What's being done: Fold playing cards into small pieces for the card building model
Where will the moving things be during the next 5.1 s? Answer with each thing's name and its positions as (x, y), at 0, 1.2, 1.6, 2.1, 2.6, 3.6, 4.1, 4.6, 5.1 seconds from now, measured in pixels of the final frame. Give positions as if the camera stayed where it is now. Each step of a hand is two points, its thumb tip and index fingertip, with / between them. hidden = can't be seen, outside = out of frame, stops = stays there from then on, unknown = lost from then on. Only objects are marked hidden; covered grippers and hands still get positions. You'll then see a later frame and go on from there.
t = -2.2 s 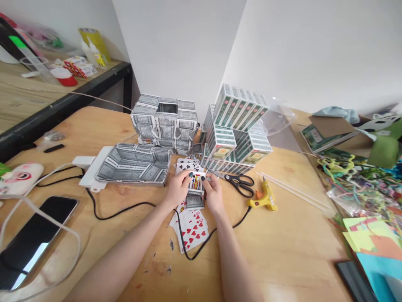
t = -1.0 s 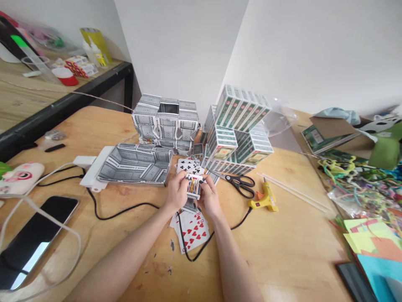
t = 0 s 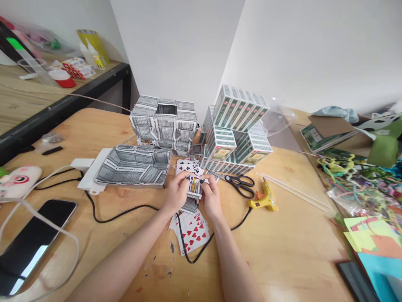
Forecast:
left hand: (188, 181)/(195, 177) (193, 181)/(193, 183) (194, 179)/(194, 176) (191, 177)/(192, 180) (190, 176)/(193, 182) (195, 179)/(199, 179) (196, 180)/(198, 181) (196, 181)/(199, 178) (194, 178)/(196, 181)
right hand: (201, 182)/(200, 181) (202, 180)/(200, 184) (201, 181)/(200, 184) (197, 184)/(196, 183) (197, 185)/(197, 185) (198, 183)/(195, 183) (198, 185)/(197, 186) (199, 186)/(199, 185) (197, 188)/(193, 183)

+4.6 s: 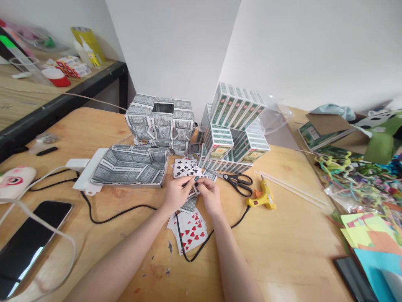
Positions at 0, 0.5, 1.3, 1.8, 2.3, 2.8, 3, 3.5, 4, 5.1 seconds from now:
folded face card with grey patterned back: (193, 187) (190, 188) (190, 188) (189, 186) (194, 181) (195, 180) (195, 182) (195, 184) (195, 175) (199, 178)
left hand: (194, 180)/(197, 177) (192, 177)/(194, 180) (191, 177)/(193, 178) (190, 175)/(193, 176) (187, 175)/(193, 172) (190, 177)/(191, 179) (190, 177)/(191, 180) (190, 178)/(187, 185) (190, 178)/(188, 169) (189, 179)/(191, 174)
right hand: (197, 185)/(196, 184) (195, 187)/(190, 182) (194, 184)/(190, 181) (194, 186)/(190, 179) (202, 178)/(200, 182) (201, 177)/(201, 183) (202, 178)/(199, 182) (202, 179)/(198, 182) (199, 180)/(200, 176) (205, 178)/(204, 173)

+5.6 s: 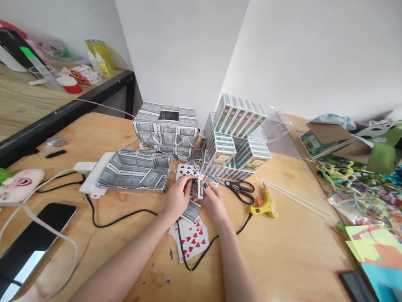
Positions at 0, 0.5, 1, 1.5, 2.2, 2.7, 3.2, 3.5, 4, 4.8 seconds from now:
folded face card with grey patterned back: (198, 187) (199, 190) (199, 179) (202, 186) (201, 185) (199, 185) (201, 187) (201, 189) (203, 185) (200, 180)
left hand: (191, 184)/(195, 179) (193, 186)/(200, 181) (188, 180)/(189, 175) (199, 193)/(200, 190) (197, 195)/(198, 196) (196, 194)/(201, 178) (198, 195)/(205, 179) (198, 196)/(206, 180) (198, 191)/(205, 178) (198, 191)/(196, 171)
right hand: (205, 187)/(200, 186) (203, 190)/(202, 189) (215, 181)/(210, 178) (209, 183)/(210, 175) (207, 184)/(207, 176) (203, 186)/(205, 176) (204, 189)/(205, 182) (203, 190)/(207, 182) (201, 193)/(211, 179) (203, 189)/(203, 179)

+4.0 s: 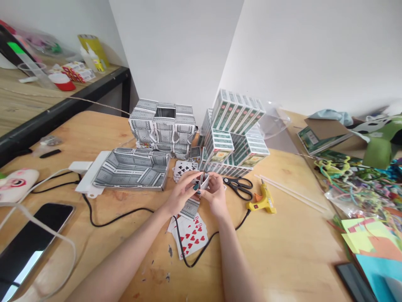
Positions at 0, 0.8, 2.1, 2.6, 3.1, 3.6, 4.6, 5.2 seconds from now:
folded face card with grey patterned back: (201, 182) (198, 178) (199, 181) (199, 183) (200, 183) (197, 180) (191, 188) (197, 182)
left hand: (196, 188)/(203, 175) (196, 188)/(194, 168) (191, 188)/(200, 173) (191, 188)/(201, 175) (191, 189)/(203, 176) (190, 187)/(198, 173) (187, 177)/(185, 186) (192, 181)/(186, 192)
right hand: (199, 191)/(209, 176) (202, 186)/(201, 177) (205, 182)/(202, 178) (205, 185)/(206, 183) (205, 185)/(205, 186) (201, 186)/(200, 178) (192, 192)/(197, 186) (201, 184)/(203, 182)

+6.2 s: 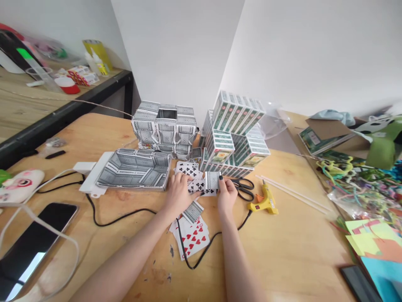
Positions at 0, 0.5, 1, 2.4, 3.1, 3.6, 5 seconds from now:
folded face card with grey patterned back: (212, 181) (211, 185) (203, 188) (201, 196) stops
black clubs playing card: (199, 187) (195, 176) (191, 174) (193, 183) (192, 179) (199, 185) (198, 185)
left hand: (198, 193)/(192, 182) (188, 179)/(186, 182) (184, 178)/(180, 170) (187, 178)/(187, 178) (183, 177)/(181, 176) (191, 184)/(194, 175) (191, 180)/(190, 185)
right hand: (222, 179)/(220, 185) (220, 180)/(218, 187) (212, 183)/(212, 178) (210, 181)/(210, 178) (203, 184)/(207, 177) (209, 181)/(211, 184) (205, 183)/(205, 178)

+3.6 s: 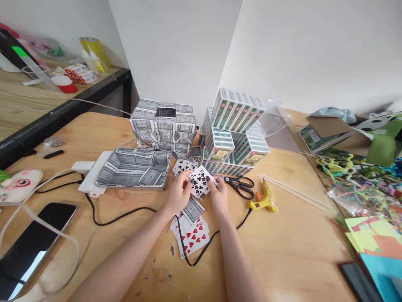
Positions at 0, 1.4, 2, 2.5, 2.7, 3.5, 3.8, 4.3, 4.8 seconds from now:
left hand: (191, 183)/(193, 174) (191, 179)/(190, 184) (192, 178)/(191, 183) (189, 177)/(187, 187) (190, 177)/(187, 186) (197, 181)/(198, 178) (197, 182)/(196, 180) stops
right hand: (208, 180)/(210, 183) (205, 181)/(204, 176) (204, 182)/(202, 180) (205, 182)/(204, 182) (206, 182)/(205, 183) (206, 184)/(204, 184) (205, 184)/(204, 186) (204, 185)/(204, 186) (203, 185)/(206, 189)

